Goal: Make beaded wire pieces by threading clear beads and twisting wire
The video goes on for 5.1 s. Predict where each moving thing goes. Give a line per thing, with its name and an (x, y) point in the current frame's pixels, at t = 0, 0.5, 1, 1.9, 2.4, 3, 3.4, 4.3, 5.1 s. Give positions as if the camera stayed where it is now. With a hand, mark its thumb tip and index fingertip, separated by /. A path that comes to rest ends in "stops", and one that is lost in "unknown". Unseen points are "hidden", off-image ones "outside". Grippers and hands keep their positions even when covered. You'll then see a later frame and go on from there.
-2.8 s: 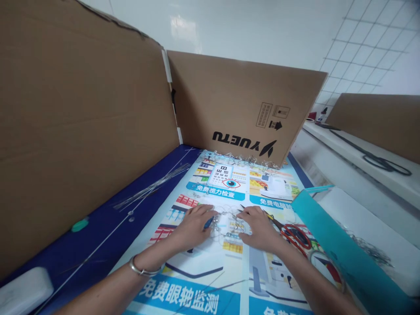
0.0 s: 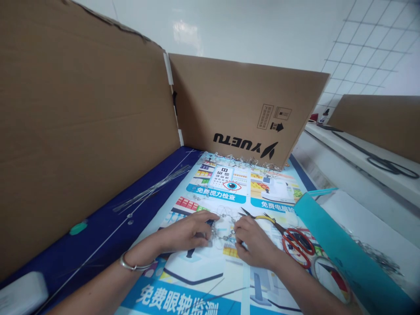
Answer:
clear beaded wire ring: (224, 228) (222, 230) (224, 225) (220, 226) (221, 226) (216, 221) (216, 221) (219, 227) (202, 198)
clear beaded wire ring: (203, 201) (203, 201) (203, 201) (203, 201) (203, 201) (203, 201) (203, 201) (201, 197) (189, 186)
left hand: (208, 243)/(209, 244) (209, 239)/(207, 240) (206, 220)/(213, 218) (204, 215)/(211, 214) (203, 214)/(212, 212) (214, 232)/(221, 210) (214, 229)/(222, 210) (199, 198)/(202, 201) (187, 182)/(189, 184)
right hand: (242, 243)/(240, 246) (239, 246)/(238, 248) (239, 237)/(239, 231) (237, 236)/(233, 228) (238, 237)/(233, 229) (219, 233)/(219, 211) (221, 235)/(220, 212) (221, 248)/(213, 240) (205, 210)/(201, 206)

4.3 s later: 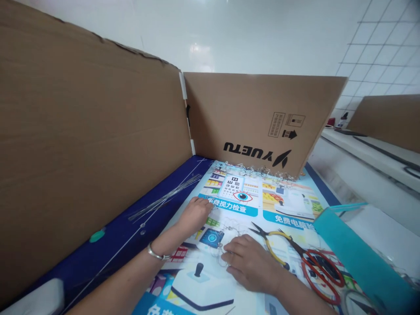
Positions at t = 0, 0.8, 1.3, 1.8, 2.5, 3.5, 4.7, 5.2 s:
clear beaded wire ring: (229, 246) (209, 211) (211, 212) stops
clear beaded wire ring: (211, 208) (198, 197) (234, 219) (242, 237) (236, 239) (236, 241) (232, 239) (230, 240)
left hand: (209, 211)/(211, 213) (197, 194)/(199, 196) (218, 217)/(220, 220) (235, 245)/(239, 245) (225, 247)/(228, 242) (220, 252)/(218, 252) (216, 241)/(218, 245) (217, 249)/(217, 255)
right hand: (231, 271)/(223, 261) (214, 224)/(210, 220) (254, 220)/(248, 216) (255, 234)/(249, 229) (251, 254)/(246, 233) (249, 254)/(249, 232) (252, 253)/(246, 234) (252, 262)/(244, 246)

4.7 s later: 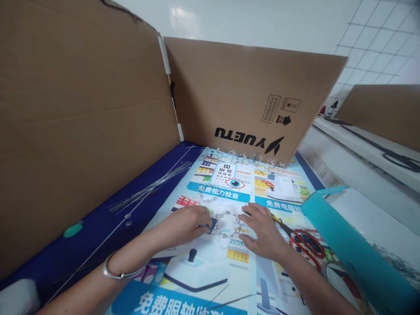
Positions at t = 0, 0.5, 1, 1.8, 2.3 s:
left hand: (210, 227)/(211, 230) (210, 234)/(210, 240) (214, 234)/(218, 227) (212, 221)/(216, 212) (211, 262)/(210, 255)
right hand: (245, 236)/(239, 219) (244, 243)/(237, 230) (243, 244)/(240, 239) (239, 247)/(235, 238) outside/(228, 298)

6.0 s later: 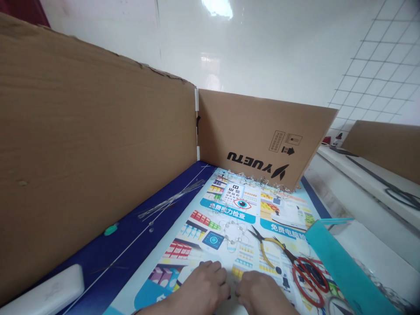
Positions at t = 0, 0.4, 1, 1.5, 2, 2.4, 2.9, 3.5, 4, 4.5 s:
thin silver wire piece: (233, 284) (231, 269) (227, 262) (230, 260) (231, 259) (232, 257) (230, 254) (222, 258) (222, 263) (222, 263)
left hand: (223, 297)/(221, 295) (219, 277)/(218, 279) (218, 263)/(220, 271) (226, 264)/(225, 268) (230, 259)/(227, 263) (230, 259)/(226, 264) (226, 263)/(226, 258) (216, 258)/(219, 256) (203, 292)/(201, 297) (198, 301)/(196, 307)

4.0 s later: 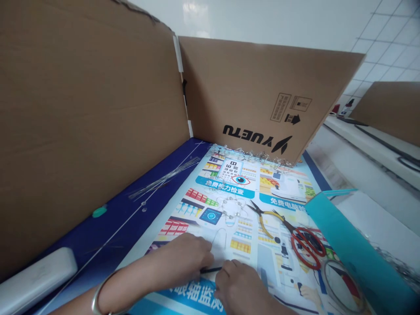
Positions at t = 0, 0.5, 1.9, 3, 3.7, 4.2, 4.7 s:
thin silver wire piece: (215, 273) (215, 275) (230, 252) (227, 243) (228, 236) stops
left hand: (203, 265)/(201, 269) (197, 274)/(196, 279) (220, 263)/(221, 263) (215, 249)/(221, 250) (217, 236)/(224, 240) (226, 236)/(223, 238) (228, 234)/(222, 238)
right hand: (216, 293)/(219, 283) (214, 298)/(218, 282) (238, 256)/(236, 264) (235, 251)/(230, 254) (237, 250)/(235, 251) (234, 237)/(234, 241) (232, 238)/(234, 242)

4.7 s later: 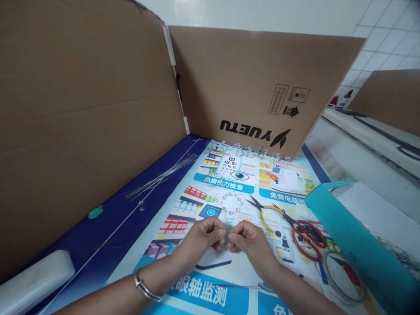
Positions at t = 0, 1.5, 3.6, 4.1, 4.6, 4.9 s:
thin silver wire piece: (228, 232) (205, 220) hidden hidden hidden hidden
left hand: (228, 229)/(223, 234) (204, 214)/(200, 219) unknown
right hand: (232, 233)/(235, 237) (236, 293)/(235, 277) unknown

